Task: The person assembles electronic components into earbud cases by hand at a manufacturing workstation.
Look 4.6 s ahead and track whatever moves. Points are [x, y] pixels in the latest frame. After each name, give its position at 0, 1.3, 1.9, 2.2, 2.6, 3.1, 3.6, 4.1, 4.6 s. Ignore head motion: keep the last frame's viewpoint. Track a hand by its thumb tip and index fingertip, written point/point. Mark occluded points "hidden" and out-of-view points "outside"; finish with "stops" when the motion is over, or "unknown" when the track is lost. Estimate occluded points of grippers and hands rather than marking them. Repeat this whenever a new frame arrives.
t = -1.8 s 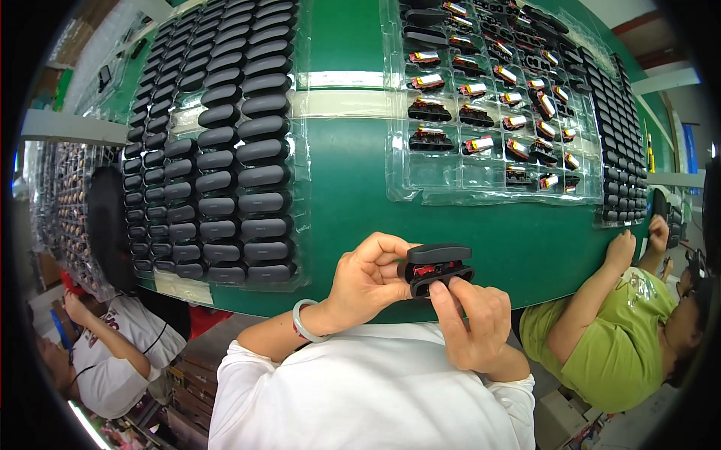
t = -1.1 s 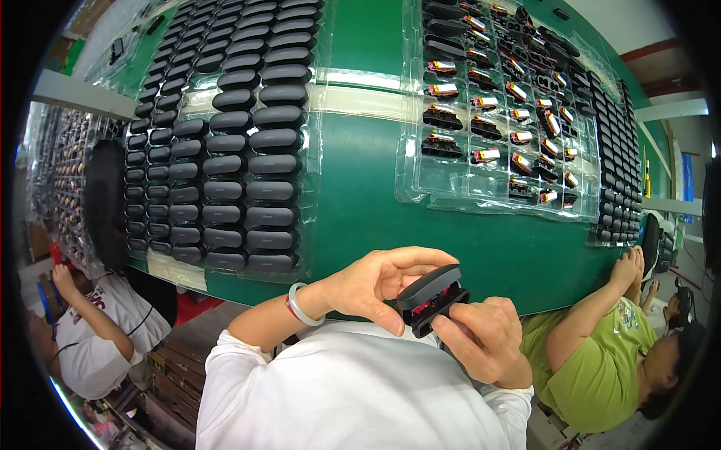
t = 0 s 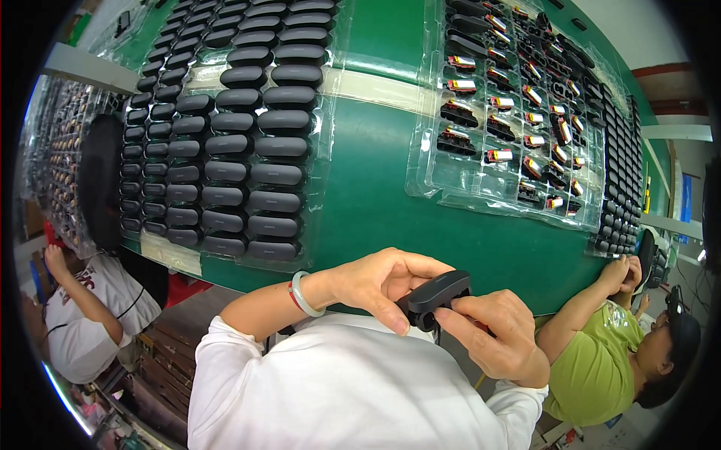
black earbud case: [435, 297] [428, 296] [422, 309] [423, 309] [420, 308] [429, 279] [429, 284] [423, 291] [411, 276]
black insert with battery and circuit board: [439, 312] [430, 305] [426, 323] [428, 325] [426, 320] [428, 288] [430, 292] [422, 303] [410, 285]
left hand: [402, 339]/[461, 280] [386, 332]/[451, 286] [380, 344]/[451, 299] [382, 343]/[449, 299] [379, 339]/[450, 295] [397, 293]/[446, 285] [396, 301]/[445, 290] [388, 316]/[447, 287] [376, 289]/[455, 251]
right hand: [453, 328]/[443, 312] [443, 328]/[434, 310] [434, 339]/[424, 329] [437, 344]/[427, 329] [434, 342]/[426, 326] [451, 303]/[443, 288] [449, 315]/[441, 300] [429, 326]/[423, 307] [457, 317]/[471, 283]

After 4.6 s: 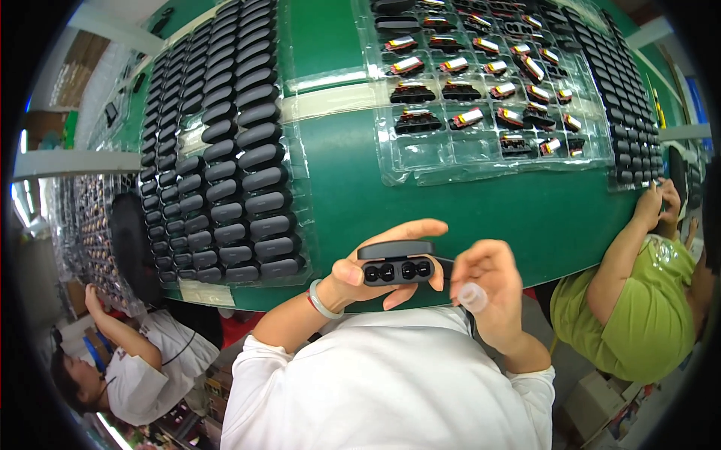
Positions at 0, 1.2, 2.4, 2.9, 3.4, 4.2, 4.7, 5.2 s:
black earbud case: [397, 262] [424, 291] [430, 245] [412, 247] [372, 276] hidden hidden [192, 108]
black earbud case: hidden hidden hidden [440, 270] [440, 270] [440, 270] [449, 276] [426, 218]
black insert with battery and circuit board: [398, 271] hidden [426, 259] hidden hidden hidden hidden hidden
left hand: [356, 280]/[446, 227] [402, 292]/[418, 259] [422, 277]/[423, 241] [417, 267]/[420, 251] [407, 273]/[410, 234] [173, 149]/[175, 128] [436, 290]/[456, 254] [428, 231]/[435, 205]
right hand: [455, 293]/[469, 255] [438, 287]/[437, 262] [439, 265]/[429, 242] [452, 242]/[438, 223] [421, 274]/[423, 242] [468, 252]/[474, 230] [440, 291]/[459, 255] [430, 251]/[449, 206]

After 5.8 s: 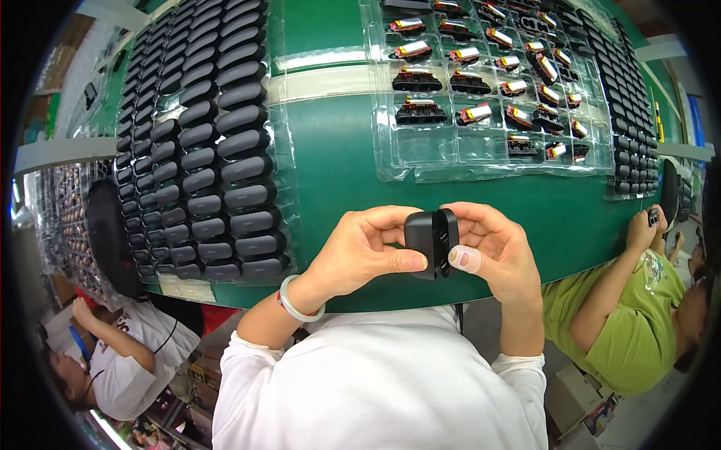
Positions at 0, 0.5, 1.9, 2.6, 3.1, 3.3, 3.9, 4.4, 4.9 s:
black earbud case: [429, 243] [430, 250] [407, 231] [381, 219] [399, 232] [397, 228] [395, 226] [413, 244] hidden
black insert with battery and circuit board: [421, 112] [421, 112] [421, 112] [470, 157] [447, 229] [445, 216] [454, 220] [430, 270] [429, 273]
left hand: [421, 265]/[430, 220] [418, 273]/[424, 222] [367, 260]/[425, 203] [336, 245]/[401, 184] [366, 263]/[412, 192] [370, 261]/[409, 187] [361, 254]/[411, 182] [379, 273]/[421, 190] unknown
right hand: [451, 253]/[445, 206] [462, 247]/[444, 213] [470, 207]/[466, 187] [485, 149]/[475, 151] [461, 218]/[447, 211] [457, 228]/[452, 202] [466, 237]/[461, 220] [442, 288]/[430, 279] [446, 291]/[430, 278]

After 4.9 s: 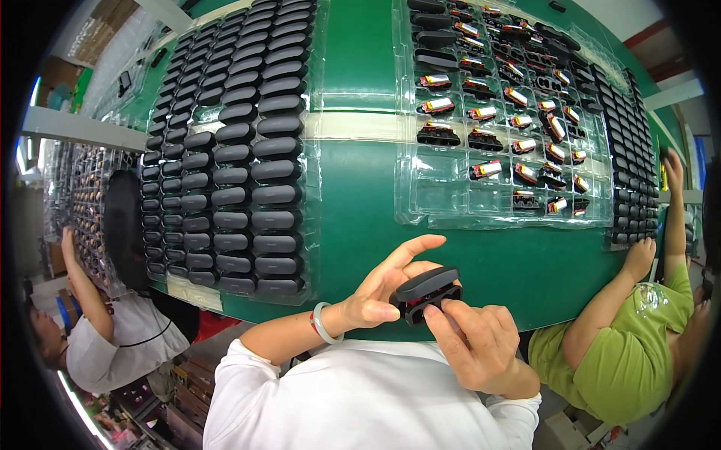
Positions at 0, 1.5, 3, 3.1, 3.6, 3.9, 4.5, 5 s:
black earbud case: hidden [440, 285] [429, 332] [428, 335] [441, 279] [430, 280] [422, 286] [199, 111]
black insert with battery and circuit board: [433, 305] [437, 297] hidden hidden hidden [430, 284] hidden hidden
right hand: [446, 323]/[433, 309] [438, 308]/[433, 295] [436, 324]/[444, 299] [437, 323]/[442, 300] [436, 293]/[435, 267] [510, 282]/[438, 262] [426, 311]/[435, 276] [357, 298]/[355, 261]

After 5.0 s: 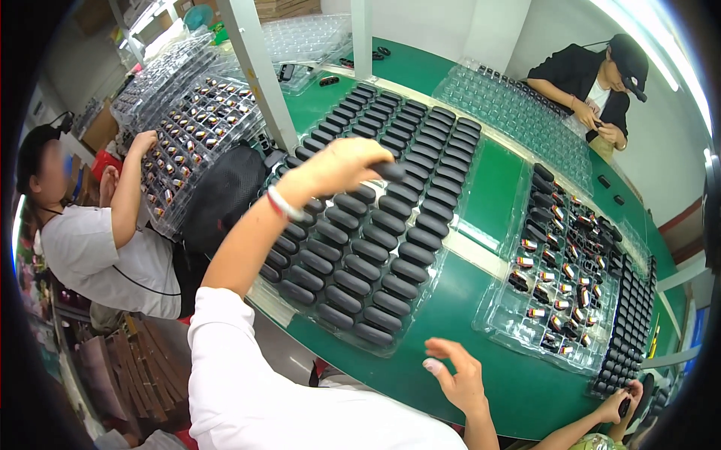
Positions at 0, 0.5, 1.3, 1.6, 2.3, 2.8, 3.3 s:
black earbud case: [385, 170] [373, 182] [382, 171] [376, 165] [625, 208] [625, 213] hidden
bunch of black earbud cases: [392, 154] [392, 154] [388, 153] [388, 150] [625, 194] [621, 205] hidden
left hand: [377, 179]/[388, 162] [369, 188]/[377, 175] [373, 151]/[381, 144] [368, 149]/[375, 140] [365, 161]/[372, 150] [359, 167]/[369, 157] [370, 166]/[377, 156]
right hand: [426, 365]/[438, 339] [423, 204]/[423, 182] [387, 187]/[388, 170] [382, 177]/[386, 164] [620, 202]/[625, 207] [616, 216]/[625, 215] [626, 226]/[625, 223]

